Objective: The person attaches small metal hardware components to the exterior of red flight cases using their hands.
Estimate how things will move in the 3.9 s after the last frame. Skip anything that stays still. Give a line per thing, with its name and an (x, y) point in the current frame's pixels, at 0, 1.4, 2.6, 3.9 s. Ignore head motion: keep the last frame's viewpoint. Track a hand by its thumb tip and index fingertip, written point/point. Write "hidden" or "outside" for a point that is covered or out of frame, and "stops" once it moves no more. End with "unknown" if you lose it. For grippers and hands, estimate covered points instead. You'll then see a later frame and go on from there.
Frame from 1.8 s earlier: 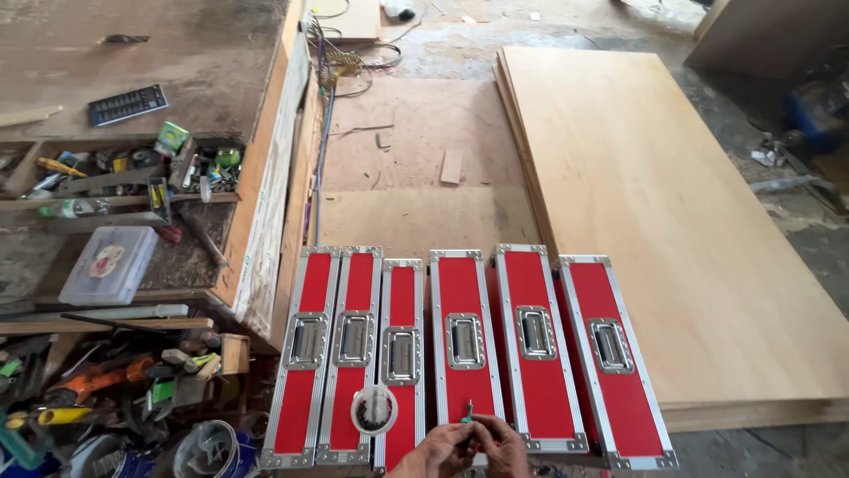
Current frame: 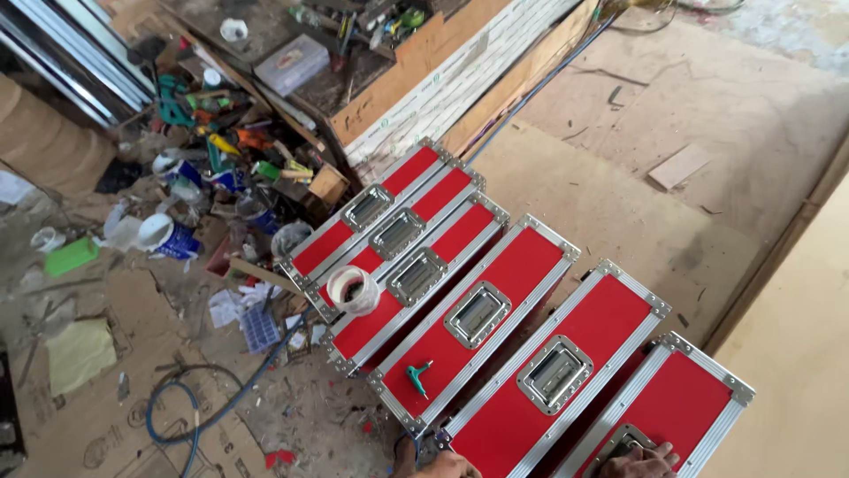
left hand: (493, 461)/(493, 461) (621, 435)/(611, 431) (642, 446)/(638, 432) (550, 391)/(550, 396)
right hand: (675, 442)/(680, 440) outside outside (635, 447)/(641, 461)

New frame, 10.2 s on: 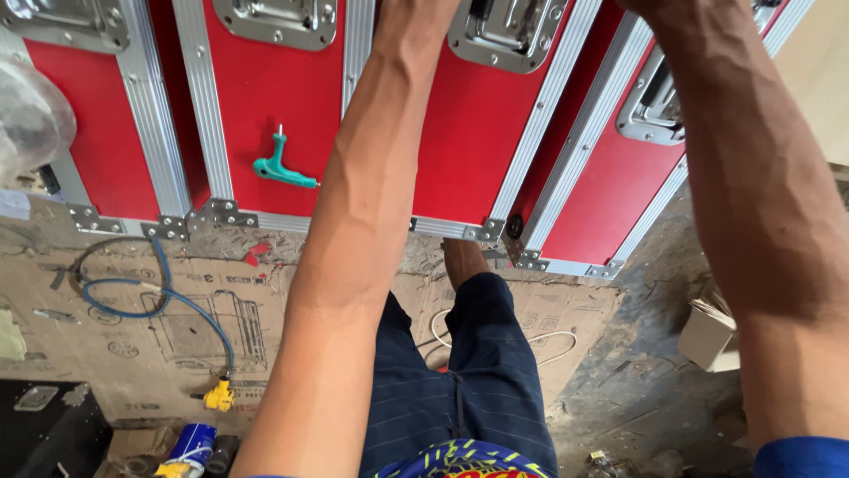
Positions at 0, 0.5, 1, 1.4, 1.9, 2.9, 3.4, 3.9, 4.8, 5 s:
clear plastic jar: (26, 119) (26, 119) (26, 119) (26, 119) outside (16, 131) outside (21, 141) outside outside
handful of small dark screws: hidden hidden hidden hidden hidden hidden hidden hidden (341, 179) (396, 167)

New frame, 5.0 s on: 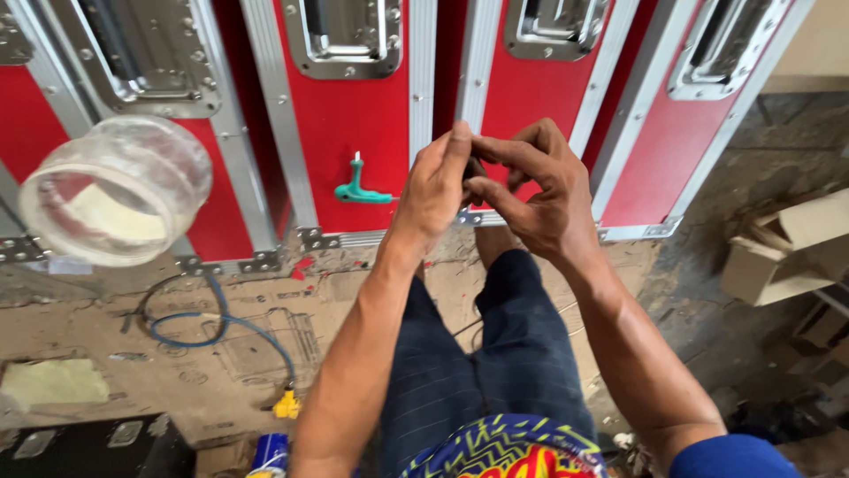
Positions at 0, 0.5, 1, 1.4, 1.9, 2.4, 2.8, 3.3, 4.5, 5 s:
handful of small dark screws: (472, 170) (485, 134) (434, 132) (389, 130) (328, 127) (342, 119) (340, 118) (352, 121) (436, 132) (530, 123)
left hand: (459, 124)/(490, 163) (487, 97)/(512, 120) (403, 105)/(422, 124) (365, 114)/(383, 99) (350, 97)/(364, 95) (358, 96)/(375, 99) (355, 91)/(376, 94) (374, 89)/(391, 83) (469, 119)/(468, 132) (622, 124)/(637, 124)
right hand: (476, 184)/(479, 139) (535, 111)/(541, 107) (519, 42)/(524, 37) (515, 50)/(524, 52) (513, 32)/(552, 53) (514, 35)/(548, 48) (531, 37)/(550, 46) (518, 49)/(546, 51) (493, 113)/(501, 95) (730, 105)/(727, 111)

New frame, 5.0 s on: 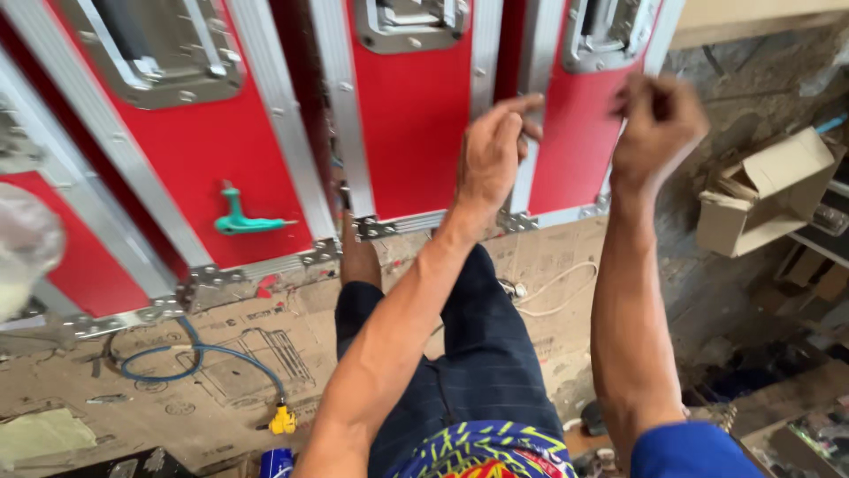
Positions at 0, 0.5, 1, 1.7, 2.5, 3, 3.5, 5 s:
handful of small dark screws: (416, 118) (509, 96) (519, 95) (540, 106) (562, 123) (502, 159) hidden hidden
left hand: (523, 104)/(542, 101) (543, 77)/(551, 75) (555, 70)/(557, 65) (554, 82)/(555, 109) (567, 93)/(570, 121) (497, 132)/(521, 117) (475, 125)/(488, 130) (165, 48)/(191, 41)
right hand: (634, 68)/(632, 74) (624, 56)/(630, 46) (620, 53)/(635, 55) (605, 53)/(623, 54) (599, 64)/(637, 82) (561, 79)/(571, 71) (563, 68)/(567, 68) (585, 44)/(602, 75)

